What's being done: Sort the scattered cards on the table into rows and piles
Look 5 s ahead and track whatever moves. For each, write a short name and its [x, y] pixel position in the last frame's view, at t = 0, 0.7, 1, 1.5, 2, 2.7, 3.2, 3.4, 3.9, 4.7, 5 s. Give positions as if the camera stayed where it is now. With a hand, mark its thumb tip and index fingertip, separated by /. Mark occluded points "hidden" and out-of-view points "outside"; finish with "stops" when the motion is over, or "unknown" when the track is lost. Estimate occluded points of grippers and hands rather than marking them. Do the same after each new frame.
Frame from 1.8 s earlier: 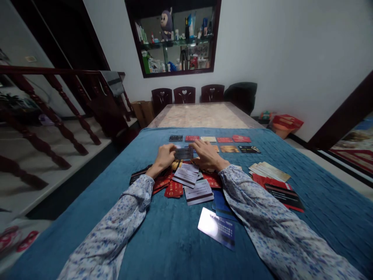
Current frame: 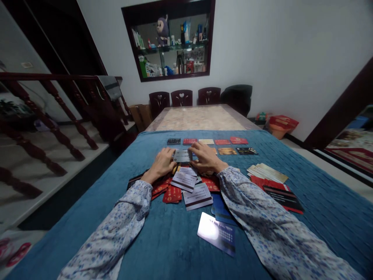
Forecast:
glossy gray-blue card: [182, 156] [175, 151] [173, 150] stops
left hand: [174, 162]/[178, 153] [166, 156]/[170, 151] [167, 155]/[168, 151] [163, 156]/[166, 153] [162, 156]/[165, 155] [163, 156]/[167, 154] [161, 156]/[164, 152] [162, 159]/[167, 153] [170, 172]/[176, 173] [180, 183]/[185, 176] [189, 180]/[187, 174]
right hand: [191, 161]/[188, 152] [182, 156]/[183, 152] [180, 154]/[180, 150] [178, 155]/[179, 151] [179, 155]/[178, 152] [177, 156]/[177, 151] [180, 155]/[180, 151] [181, 153]/[180, 150] [187, 166]/[185, 162] [190, 182]/[189, 173] [195, 181]/[193, 172]

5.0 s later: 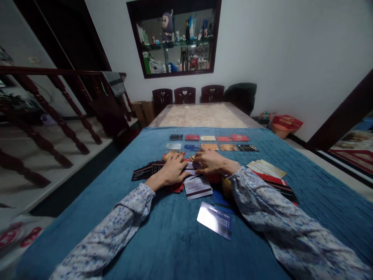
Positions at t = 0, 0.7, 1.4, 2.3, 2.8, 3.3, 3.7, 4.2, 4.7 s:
lavender card with magnetic stripe: [190, 168] [193, 167] [194, 165] [190, 159] [191, 158] [190, 158] [189, 157] [188, 158] [182, 157]
left hand: [190, 173]/[188, 168] [187, 173]/[186, 173] [186, 168]/[187, 171] [178, 161]/[186, 156] [181, 166]/[185, 156] [182, 167]/[185, 153] [182, 165]/[184, 155] [180, 165]/[183, 156] [174, 163]/[177, 156]
right hand: [196, 174]/[194, 166] [204, 169]/[199, 167] [204, 164]/[196, 164] [197, 157]/[191, 153] [200, 158]/[191, 152] [199, 160]/[191, 149] [197, 162]/[193, 151] [196, 164]/[196, 158] [191, 163]/[192, 158]

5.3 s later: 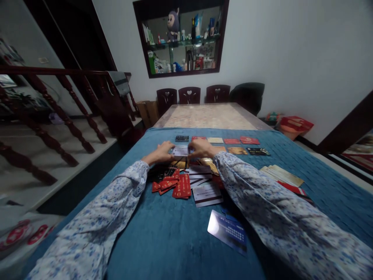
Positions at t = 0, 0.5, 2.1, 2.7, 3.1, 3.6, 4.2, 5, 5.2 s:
gold card: [179, 164] [179, 164] [179, 164] [179, 164] [179, 164] [179, 164] [188, 161] [188, 160] [188, 158]
left hand: [173, 157]/[176, 149] [171, 150]/[174, 147] [170, 153]/[174, 150] [169, 154]/[172, 153] [178, 162]/[177, 162] [183, 162]/[181, 159] [184, 163]/[185, 160] [186, 163]/[183, 167] [183, 162]/[183, 166]

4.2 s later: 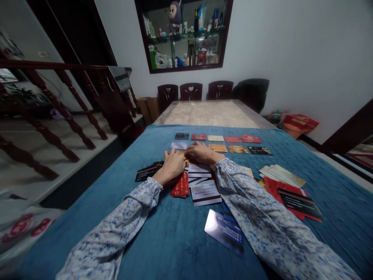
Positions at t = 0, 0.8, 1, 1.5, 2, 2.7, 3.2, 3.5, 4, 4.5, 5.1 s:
gold card: [186, 160] [186, 159] [186, 157] [183, 155] [182, 153] [180, 152] [181, 151] [182, 149] [182, 151] [182, 152] [201, 147]
left hand: [183, 161]/[184, 158] [184, 162]/[182, 165] [182, 160]/[182, 164] [174, 159]/[178, 160] [172, 156]/[178, 157] [171, 155]/[176, 151] [173, 155]/[175, 144] [173, 156]/[176, 145] [174, 157]/[175, 149] [174, 158]/[175, 154] [192, 152]/[193, 148]
right hand: [190, 160]/[185, 158] [191, 157]/[188, 158] [191, 153]/[189, 155] [192, 149]/[188, 152] [191, 149]/[187, 151] [191, 153]/[187, 147] [191, 152]/[187, 146] [192, 151]/[187, 143] [192, 155]/[189, 148] [194, 156]/[191, 153] [210, 151]/[209, 149]

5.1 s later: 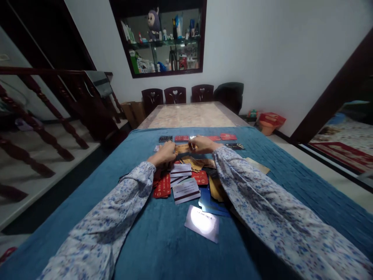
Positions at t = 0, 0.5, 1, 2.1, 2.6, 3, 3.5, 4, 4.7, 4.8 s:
gold card: [182, 149] [200, 145] [214, 143] [218, 145] [217, 145] [215, 146] [216, 148] stops
left hand: [175, 155]/[176, 151] [191, 151]/[192, 146] [204, 149]/[204, 146] [209, 150]/[208, 148] [210, 150]/[209, 148] [205, 149]/[204, 149] [189, 152]/[189, 154] [176, 164]/[179, 164] [176, 177]/[178, 174] [176, 178]/[177, 175]
right hand: [192, 152]/[191, 150] [207, 149]/[206, 147] [218, 148]/[218, 146] [224, 149]/[220, 146] [224, 150]/[219, 146] [223, 148]/[218, 143] [217, 146]/[216, 148] [197, 156]/[196, 156] [187, 176]/[187, 170] [188, 178]/[187, 171]

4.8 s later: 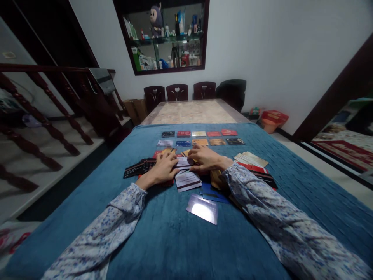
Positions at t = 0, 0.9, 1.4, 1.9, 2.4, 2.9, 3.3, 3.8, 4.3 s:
lavender card with magnetic stripe: [183, 162] [183, 161] [182, 161] [182, 160] [183, 160] [182, 158] [183, 158] [182, 159] [175, 155]
left hand: [178, 170]/[179, 167] [178, 166]/[176, 171] [173, 161]/[180, 159] [172, 162]/[178, 155] [174, 166]/[179, 154] [175, 166]/[178, 153] [175, 166]/[177, 155] [173, 165]/[176, 157] [166, 160]/[171, 154]
right hand: [189, 170]/[189, 164] [191, 164]/[191, 167] [189, 157]/[189, 160] [189, 155]/[184, 153] [191, 158]/[184, 152] [191, 162]/[186, 153] [192, 163]/[190, 157] [189, 165]/[189, 158] [182, 161]/[185, 156]

